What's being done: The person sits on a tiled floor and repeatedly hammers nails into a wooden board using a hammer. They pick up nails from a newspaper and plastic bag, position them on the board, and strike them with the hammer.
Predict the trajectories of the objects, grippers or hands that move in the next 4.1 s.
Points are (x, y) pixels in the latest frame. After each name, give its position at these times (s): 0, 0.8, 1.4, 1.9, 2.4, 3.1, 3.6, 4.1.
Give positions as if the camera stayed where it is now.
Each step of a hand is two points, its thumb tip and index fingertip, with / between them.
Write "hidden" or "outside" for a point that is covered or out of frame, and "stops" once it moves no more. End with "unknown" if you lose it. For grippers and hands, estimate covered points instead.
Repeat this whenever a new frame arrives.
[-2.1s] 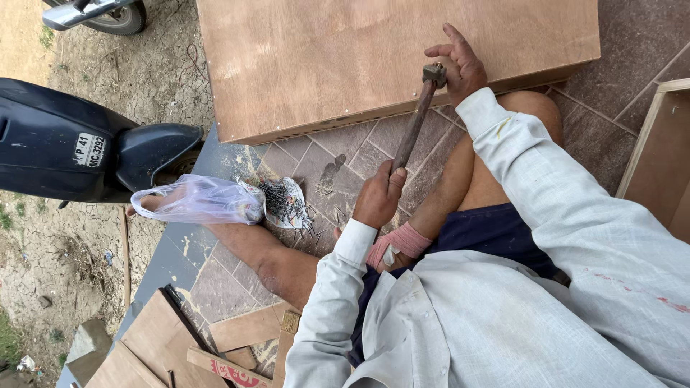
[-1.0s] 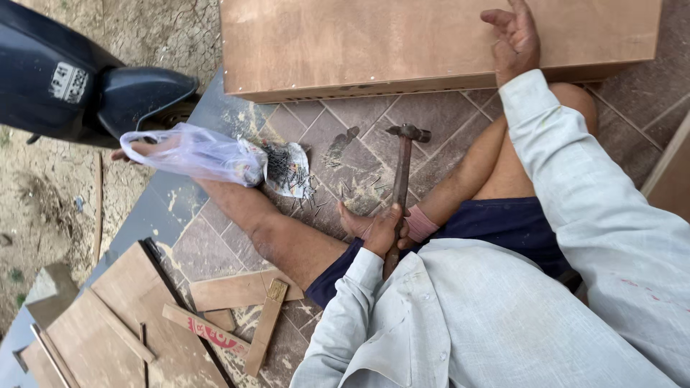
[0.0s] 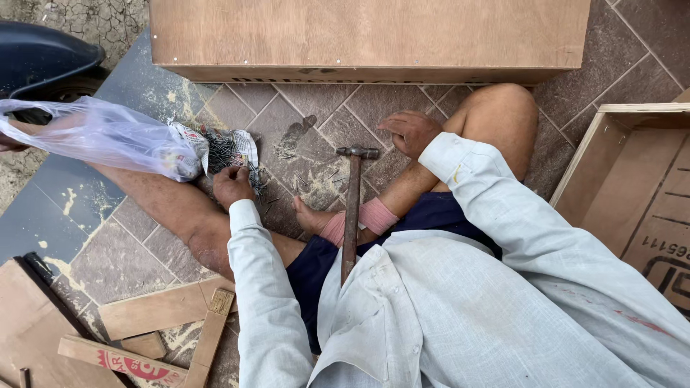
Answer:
wooden-handled hammer: (353, 207) (353, 207) (344, 203) (365, 186) (450, 106) (446, 76) (442, 61) (408, 37)
small metal nail: (241, 165) (387, 148) (467, 61) stops
left hand: (244, 166)/(236, 165) (388, 156)/(383, 148) (350, 221)/(331, 201) (369, 217)/(363, 200) (442, 146)/(422, 116) (431, 140)/(420, 107) (421, 147)/(413, 116) (411, 139)/(409, 115)
right hand: (396, 135)/(380, 126) (393, 158)/(383, 138) (465, 67)/(465, 61) (462, 70)/(463, 63) (460, 69)/(460, 44) (472, 66)/(469, 25) (490, 61)/outside (488, 60)/outside

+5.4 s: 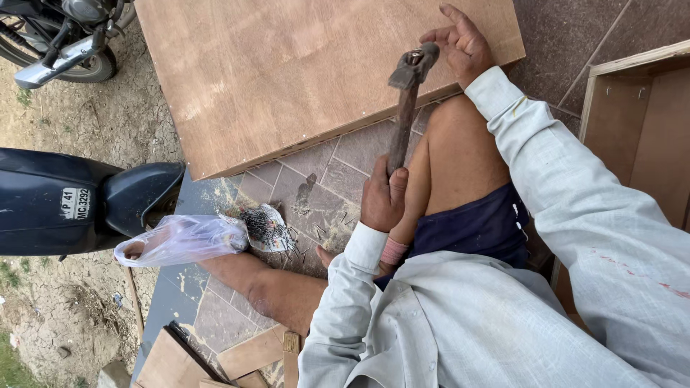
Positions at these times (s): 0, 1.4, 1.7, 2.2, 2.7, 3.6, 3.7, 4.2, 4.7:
wooden-handled hammer: (403, 121) (359, 243) stops
closed-top plywood box: (318, 65) (328, 69) (317, 100) (304, 95) (325, 97) (347, 127) stops
left hand: (402, 168)/(394, 157) (363, 193)/(356, 189) (393, 132)/(355, 136) (355, 110)/(316, 114) (371, 145)/(345, 144) (336, 170)/(332, 163) (316, 200)/(311, 194) (301, 226)/(299, 223) (328, 215)/(329, 217)
right hand: (448, 48)/(438, 1) (519, 24)/(526, 14) (524, 73)/(521, 73) (496, 55)/(496, 50) (495, 70)/(495, 57) (379, 154)/(364, 142) (382, 152)/(369, 144) (387, 158)/(374, 153) (370, 197)/(357, 186)

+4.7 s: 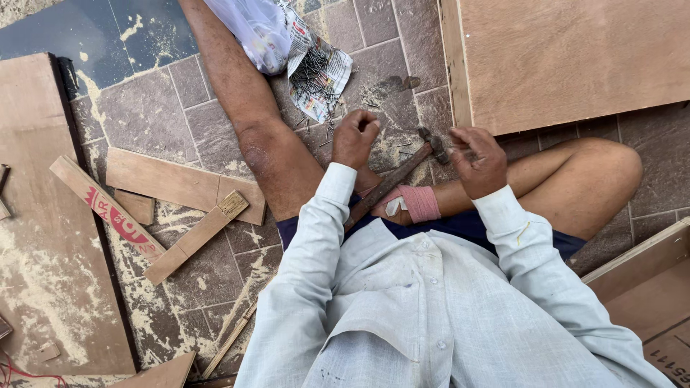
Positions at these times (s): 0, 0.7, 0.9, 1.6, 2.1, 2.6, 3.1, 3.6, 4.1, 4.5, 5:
wooden-handled hammer: (395, 178) (395, 178) (395, 178) (394, 178) (404, 191) (426, 124) (435, 121) (401, 71) (315, 70) outside outside
small metal nail: hidden (424, 169) (460, 127) (480, 76) (474, 78) stops
left hand: (378, 127)/(375, 128) (422, 169)/(421, 166) (413, 180)/(407, 160) (378, 208)/(370, 186) (399, 214)/(400, 213) (408, 174)/(401, 145) (411, 171)/(402, 141) (395, 161)/(391, 128) (379, 164)/(385, 126) (365, 162)/(375, 123) (337, 157)/(347, 114)
right hand: (450, 151)/(453, 131) (422, 176)/(420, 157) (457, 133)/(457, 125) (476, 80)/(480, 74) (468, 82)/(470, 75) (462, 82)/(465, 59) (456, 82)/(462, 54) (489, 75)/(501, 32) (491, 73)/(505, 33) (498, 70)/(512, 31) (497, 53)/(513, 25)

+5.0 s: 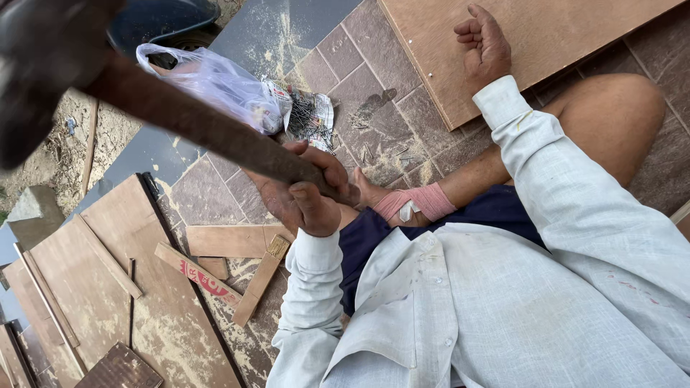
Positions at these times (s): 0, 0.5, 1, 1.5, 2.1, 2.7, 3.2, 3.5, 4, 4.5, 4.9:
wooden-handled hammer: (183, 113) (255, 121) (406, 129) (412, 187) (417, 195) (417, 195) (417, 195) (417, 195) (417, 195) (412, 195) (393, 178)
small metal nail: hidden hidden hidden hidden hidden hidden (444, 165) (460, 132) (467, 94) (458, 97) (457, 95)
left hand: (313, 194)/(317, 154) (351, 178)/(356, 153) (397, 164)/(391, 162) (414, 201)/(424, 215) (347, 148)/(332, 145) (379, 141)/(381, 148) (429, 160)/(439, 167) (431, 164)/(440, 166) (402, 188)/(402, 186) (416, 206)/(418, 203) (405, 203)/(403, 184)
right hand: (467, 33)/(468, 4) (472, 34)/(472, 4) (478, 39)/(472, 1) (470, 57)/(460, 36) (488, 51)/(476, 40) (437, 139)/(433, 121) (441, 170)/(442, 164) (462, 134)/(464, 128) (468, 101)/(472, 96) (461, 102)/(464, 98) (458, 99)/(462, 96)

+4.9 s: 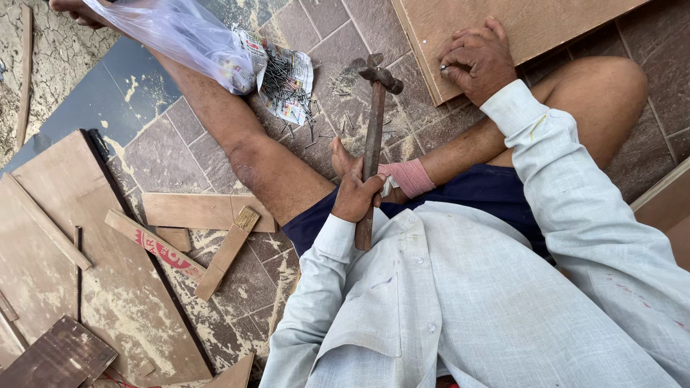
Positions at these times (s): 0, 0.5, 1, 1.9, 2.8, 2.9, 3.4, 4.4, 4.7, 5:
wooden-handled hammer: (372, 151) (405, 126) (404, 131) (283, 75) (349, 58) (258, 182) (362, 140) (362, 169) (364, 182) (367, 172)
closed-top plywood box: (517, 32) (517, 32) (517, 32) (517, 32) (517, 32) (517, 32) (517, 32) (517, 32) outside outside
left hand: (383, 177)/(381, 158) (401, 175)/(390, 143) (400, 170)/(390, 142) (350, 167)/(355, 147) (341, 166)/(348, 144) (350, 172)/(352, 146) (373, 158)/(366, 144) (361, 181)/(365, 191) (374, 138)/(359, 122) (441, 104)/(417, 82)
right hand: (444, 72)/(447, 69) (443, 74)/(447, 70) (441, 75)/(445, 72) (479, 50)/(464, 9) (477, 53)/(462, 9) (478, 52)/(465, 9) (482, 53)/(471, 2) (506, 30)/outside unknown

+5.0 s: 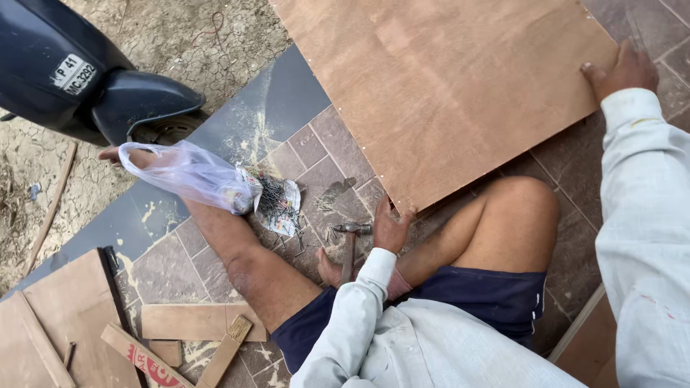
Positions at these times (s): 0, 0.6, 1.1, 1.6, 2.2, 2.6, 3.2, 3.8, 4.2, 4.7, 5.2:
wooden-handled hammer: (348, 264) (348, 264) (348, 264) (348, 264) (348, 264) (348, 264) (348, 264) (338, 279) (330, 287) (318, 261) (319, 257)
closed-top plywood box: (442, 81) (443, 100) (431, 120) (429, 159) stops
small metal nail: hidden hidden hidden hidden (301, 211) (374, 238) (398, 207) (381, 179) (379, 181) (377, 184) hidden
left hand: (411, 209)/(389, 193) (381, 185)/(362, 167) (373, 175)/(358, 161) (312, 207)/(301, 200) (303, 206)/(302, 204) (362, 233)/(362, 230) (382, 256)/(379, 245) (373, 295)/(357, 271) (368, 290)/(369, 285) (365, 280)/(354, 253) (358, 274)/(350, 252)
right hand: (578, 60)/(632, 26) (580, 87)/(635, 55) (571, 103)/(614, 84) (415, 181)/(402, 165) (406, 194)/(399, 181) (382, 249)/(377, 234) (399, 208)/(399, 204) (384, 181)/(384, 178) (383, 184)/(382, 182) (382, 184)/(373, 164) (379, 185)/(369, 162)

